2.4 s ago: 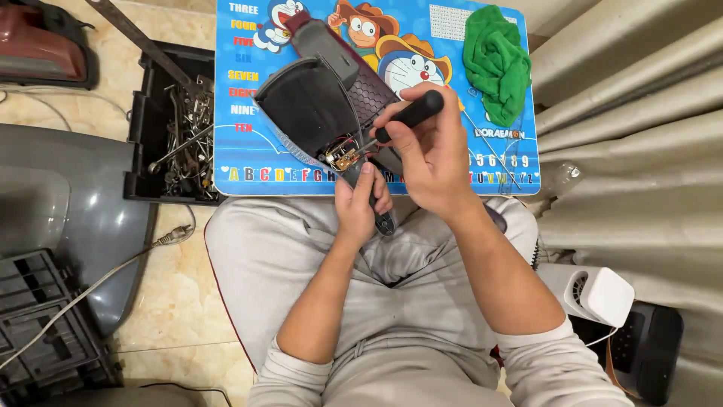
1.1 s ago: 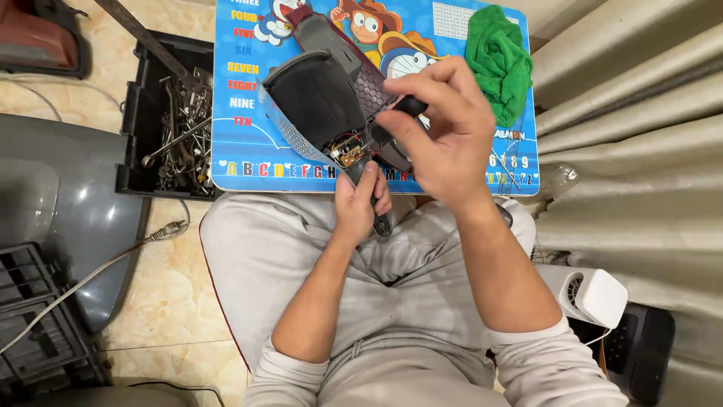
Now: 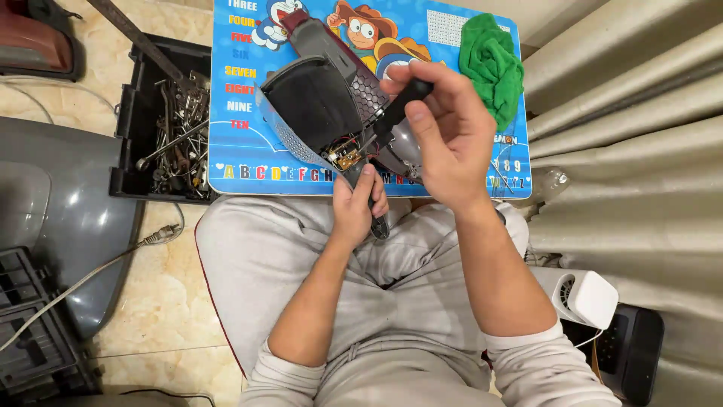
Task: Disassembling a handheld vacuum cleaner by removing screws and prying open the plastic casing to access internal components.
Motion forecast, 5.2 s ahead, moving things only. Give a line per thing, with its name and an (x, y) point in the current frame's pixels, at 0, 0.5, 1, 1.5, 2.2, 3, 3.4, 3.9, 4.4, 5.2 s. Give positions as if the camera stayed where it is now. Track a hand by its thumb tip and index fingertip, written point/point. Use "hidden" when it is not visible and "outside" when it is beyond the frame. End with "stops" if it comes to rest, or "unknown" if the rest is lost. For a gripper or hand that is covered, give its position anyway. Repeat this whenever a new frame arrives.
black-handled screwdriver: (390, 116) (388, 118) (391, 118) (391, 112) (390, 119) (387, 148) (370, 158) (368, 156) (369, 158) (405, 132)
right hand: (407, 109)/(414, 68) (397, 114)/(414, 80) (385, 127)/(411, 91) (406, 104)/(408, 65) (394, 122)/(422, 87) (364, 155)/(368, 138) (367, 155)/(365, 152) (367, 164)/(362, 151) (372, 167)/(361, 152) (401, 140)/(398, 134)

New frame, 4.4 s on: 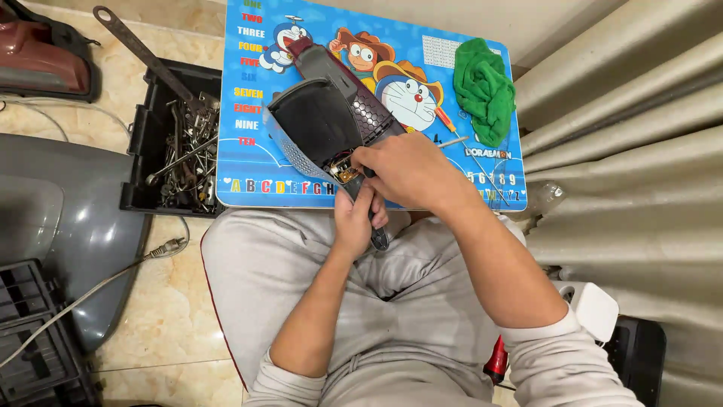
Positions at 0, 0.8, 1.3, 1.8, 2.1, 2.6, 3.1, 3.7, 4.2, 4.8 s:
black-handled screwdriver: (372, 171) (406, 146) (546, 223) (610, 316) (561, 249) (498, 165) (408, 150) (403, 156) (397, 164) (397, 168)
dark gray vacuum casing with circuit board: (325, 135) (323, 134) (321, 127) (293, 142) (326, 144) stops
left hand: (369, 173)/(373, 209) (366, 174)/(375, 211) (365, 177)/(370, 197) (333, 181)/(346, 214) (367, 181)/(375, 216) (376, 194)/(378, 201) (378, 186)/(377, 201) (378, 185)/(377, 198) (375, 187)/(374, 199) (372, 185)/(378, 212)
right hand: (375, 179)/(364, 165) (402, 154)/(399, 148) (473, 310)/(518, 333) (492, 303)/(521, 302) (600, 290)/(590, 277) (531, 161)/(508, 154) (425, 136)/(416, 134) (416, 146)/(409, 143) (419, 155)/(404, 151) (403, 148)/(388, 178)

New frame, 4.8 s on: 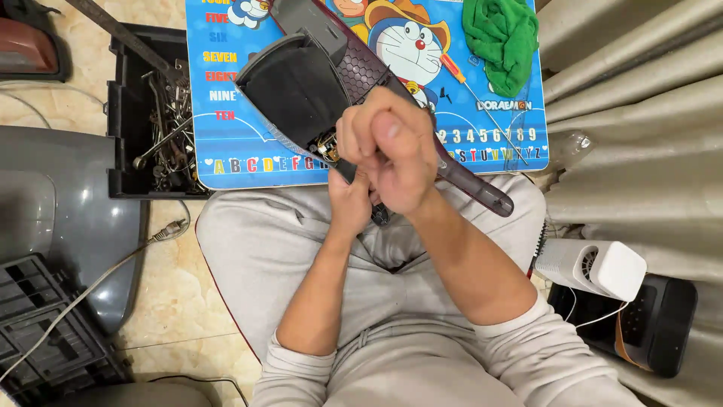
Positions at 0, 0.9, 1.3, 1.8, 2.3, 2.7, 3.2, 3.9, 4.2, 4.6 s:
black-handled screwdriver: (375, 145) (388, 126) (352, 140) (351, 126) (355, 131) (356, 127) (359, 131) stops
left hand: (361, 156)/(370, 185) (362, 157)/(363, 173) (365, 156)/(368, 174) (366, 157)/(369, 170) (364, 157)/(367, 172) (366, 156)/(369, 163) stops
right hand: (379, 121)/(366, 156) (413, 96)/(382, 128) (371, 138)/(375, 111) (370, 111)/(373, 98) (352, 138)/(381, 105) (376, 122)/(373, 99) (361, 137)/(375, 116) (379, 129)/(374, 95) (365, 139)/(377, 102) (366, 137)/(380, 108)

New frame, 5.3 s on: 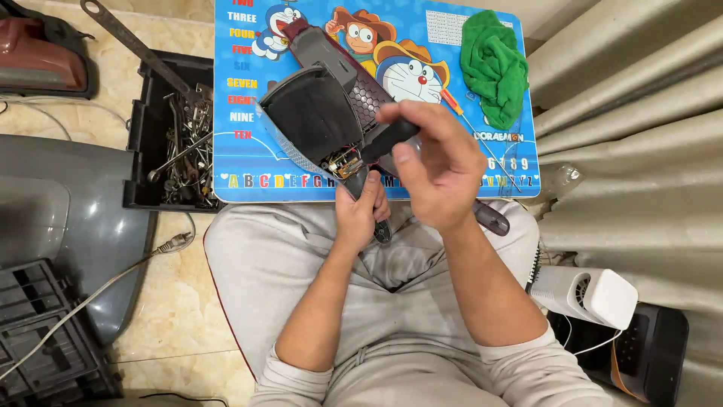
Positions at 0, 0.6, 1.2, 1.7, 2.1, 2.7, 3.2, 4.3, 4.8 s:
black-handled screwdriver: (382, 144) (384, 143) (360, 179) (371, 177) (400, 176) (375, 188) stops
left hand: (373, 175)/(377, 185) (374, 175)/(376, 185) (377, 177)/(377, 200) (373, 172)/(372, 212) (366, 170)/(373, 208) (356, 175)/(371, 200) (355, 178)/(375, 187) (356, 186)/(371, 179) (353, 185)/(371, 177)
right hand: (388, 155)/(397, 117) (386, 153)/(403, 114) (363, 185)/(355, 168) (376, 181)/(367, 163) (377, 174)/(367, 161) (358, 181)/(352, 167) stops

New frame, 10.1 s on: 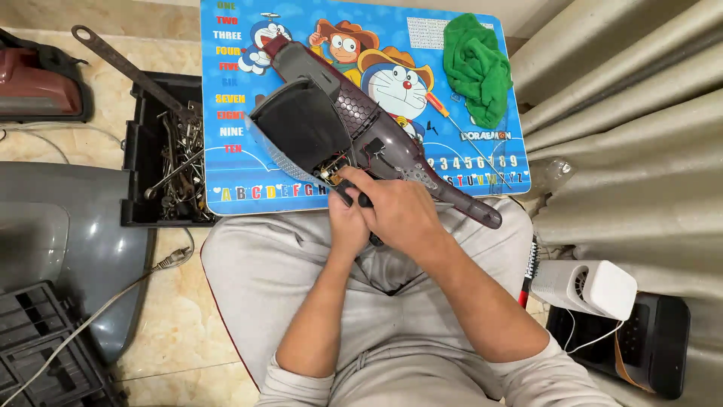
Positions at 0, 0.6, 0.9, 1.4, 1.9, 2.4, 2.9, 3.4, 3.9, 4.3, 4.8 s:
black-handled screwdriver: (366, 200) (410, 192) (428, 189) (430, 193) (424, 189) (420, 185) (420, 193) (434, 187) (431, 167) (367, 178) (364, 185)
dark gray vacuum casing with circuit board: (311, 138) (297, 133) (304, 125) (312, 129) (308, 124) (307, 117) (308, 124) (317, 132) (307, 139) (308, 132) (300, 145)
left hand: (359, 185)/(374, 186) (364, 184)/(372, 170) (370, 176)/(375, 165) (372, 181)/(370, 171) (371, 176)/(361, 170) (371, 175)/(355, 173) (375, 174)/(358, 174) (362, 175)/(358, 181) (367, 176)/(369, 203) (363, 179)/(382, 191) (361, 190)/(371, 191)
right hand: (357, 193)/(347, 171) (358, 189)/(345, 161) (376, 178)/(353, 157) (377, 184)/(355, 161) (367, 174)/(347, 152) (362, 174)/(348, 151) (364, 177)/(351, 154) (369, 180)/(359, 161) (370, 180)/(350, 165) (358, 163)/(341, 156) (349, 169)/(338, 164)

